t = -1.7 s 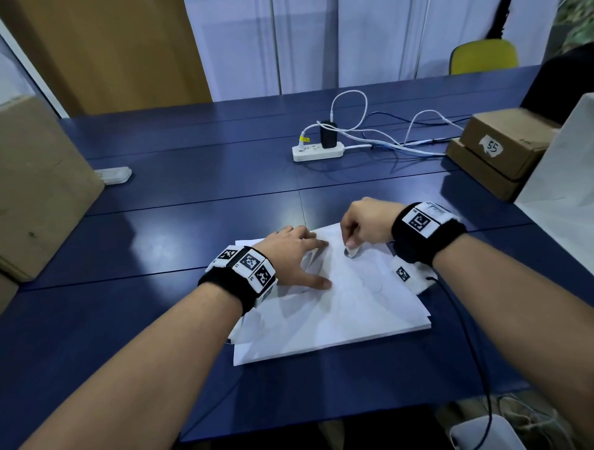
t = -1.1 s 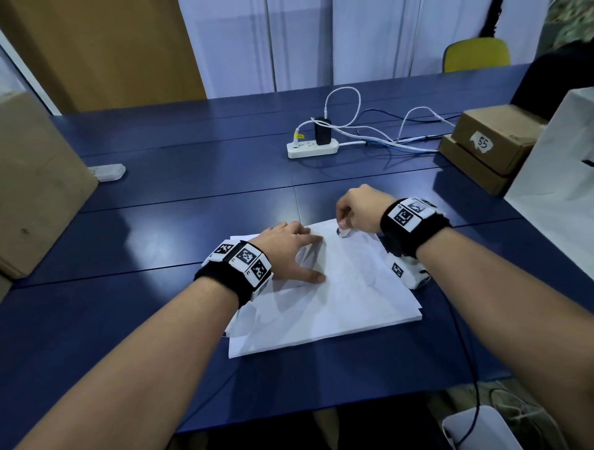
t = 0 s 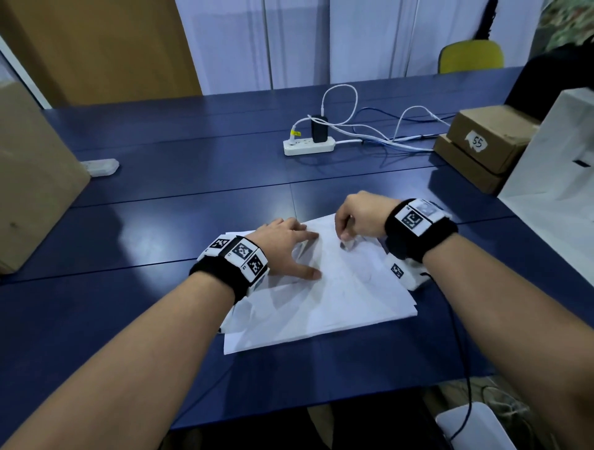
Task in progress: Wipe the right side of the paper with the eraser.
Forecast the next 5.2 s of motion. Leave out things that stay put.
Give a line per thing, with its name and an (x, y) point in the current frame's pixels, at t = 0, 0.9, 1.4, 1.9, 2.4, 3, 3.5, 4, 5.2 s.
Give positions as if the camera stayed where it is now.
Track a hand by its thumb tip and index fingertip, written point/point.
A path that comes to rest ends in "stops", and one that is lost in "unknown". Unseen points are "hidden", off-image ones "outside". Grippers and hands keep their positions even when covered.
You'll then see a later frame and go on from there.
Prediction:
small white eraser: (347, 244) (344, 226) (355, 251) (346, 225) (348, 235) (344, 220) (358, 250) (352, 234) (338, 274)
left hand: (320, 274)/(317, 232) (320, 274)/(317, 232) (320, 275)/(317, 231) (321, 275)/(317, 231) (322, 274)/(318, 230) (321, 274)/(317, 230) (321, 274)/(317, 230) (321, 275)/(317, 230) (318, 318)/(320, 252)
right hand: (349, 235)/(345, 238) (344, 222)/(343, 223) (356, 243)/(352, 244) (347, 223)/(346, 223) (348, 229)/(345, 230) (344, 218)/(346, 218) (359, 246)/(355, 245) (352, 228)/(353, 228) (335, 269)/(336, 267)

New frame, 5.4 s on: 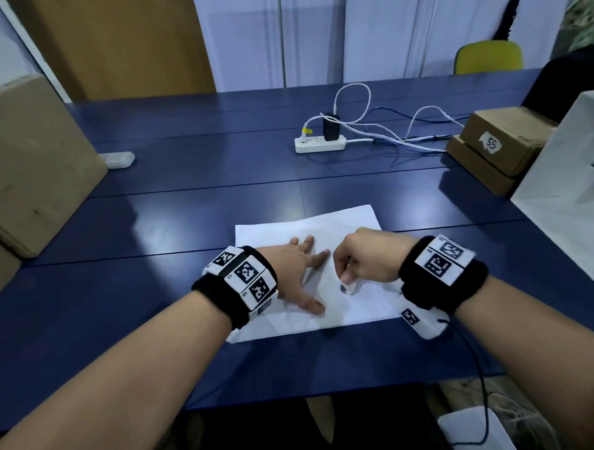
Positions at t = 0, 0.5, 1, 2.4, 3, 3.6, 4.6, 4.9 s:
small white eraser: (348, 288) (332, 271) (341, 296) (348, 297) (346, 283) (336, 266) (346, 276) (355, 295)
left hand: (322, 313)/(327, 247) (322, 315)/(320, 240) stops
right hand: (344, 280)/(345, 280) (329, 264)/(329, 265) (338, 291)/(336, 289) (342, 289)/(340, 286) (344, 278)/(346, 274) (330, 262)/(336, 253) (342, 271)/(345, 265) (349, 288)/(351, 282)

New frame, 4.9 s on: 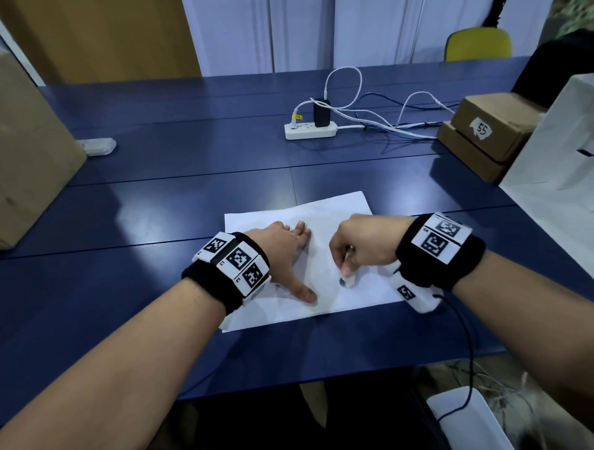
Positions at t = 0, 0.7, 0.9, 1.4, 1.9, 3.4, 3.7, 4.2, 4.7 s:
small white eraser: (347, 281) (354, 284) (345, 265) (350, 285) (337, 243) (345, 241) (350, 263) (352, 284) (360, 283)
left hand: (315, 303)/(309, 226) (315, 303)/(308, 227) (315, 302)/(308, 227) (315, 302)/(309, 227) (315, 303)/(314, 230) (336, 288)/(307, 251) (335, 289)/(307, 252) (333, 288)/(302, 255) (335, 288)/(306, 251)
right hand: (341, 274)/(343, 269) (348, 277)/(349, 272) (343, 261)/(345, 255) (345, 280)/(346, 274) (333, 242)/(341, 235) (340, 236)/(350, 231) (346, 260)/(353, 253) (348, 280)/(350, 273) (356, 278)/(357, 272)

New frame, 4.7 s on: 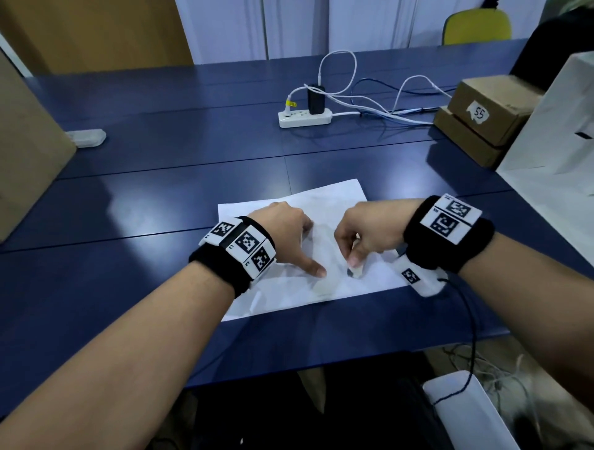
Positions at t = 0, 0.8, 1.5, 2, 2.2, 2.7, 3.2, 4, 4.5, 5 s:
small white eraser: (355, 271) (342, 242) (344, 246) (345, 233) (350, 251) (348, 229) (354, 249) (348, 229) (358, 262) (356, 253)
left hand: (330, 276)/(301, 240) (330, 276)/(303, 239) (330, 277)/(303, 238) (328, 276)/(302, 237) (328, 275)/(302, 236) (326, 276)/(302, 233) (326, 276)/(302, 234) (327, 276)/(306, 231) (329, 276)/(315, 229) (333, 273)/(314, 228)
right hand: (351, 266)/(352, 260) (338, 239)/(344, 232) (339, 242)/(344, 235) (341, 232)/(347, 225) (345, 246)/(348, 239) (345, 228)/(350, 222) (349, 244)/(354, 237) (343, 228)/(350, 221) (355, 260)/(359, 251) (352, 248)/(356, 240)

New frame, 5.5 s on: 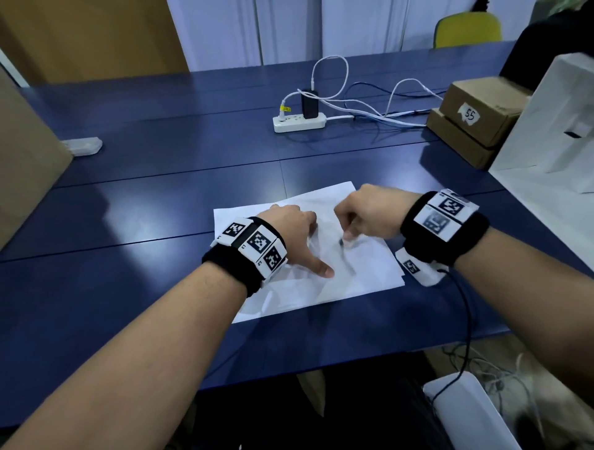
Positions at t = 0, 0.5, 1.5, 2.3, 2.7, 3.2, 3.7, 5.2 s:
small white eraser: (347, 242) (361, 273) (355, 247) (367, 267) (365, 267) (353, 232) (366, 259) (369, 271)
right hand: (346, 242)/(352, 236) (359, 273)/(359, 266) (354, 244)/(358, 239) (361, 258)/(364, 253) (362, 263)/(365, 258) (350, 230)/(360, 224) (364, 254)/(369, 249) (366, 267)/(369, 261)

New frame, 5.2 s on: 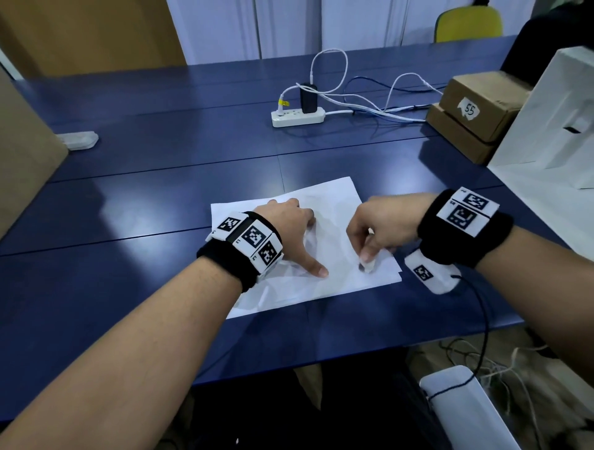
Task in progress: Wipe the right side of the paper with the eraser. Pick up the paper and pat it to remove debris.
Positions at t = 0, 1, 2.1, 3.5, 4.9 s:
left hand: (328, 277)/(309, 227) (329, 278)/(309, 228) (328, 278)/(309, 226) (324, 275)/(312, 218) (242, 238)/(222, 237)
right hand: (364, 262)/(367, 256) (365, 258)/(368, 253) (365, 260)/(372, 251) (366, 264)/(372, 257) (347, 209)/(355, 208)

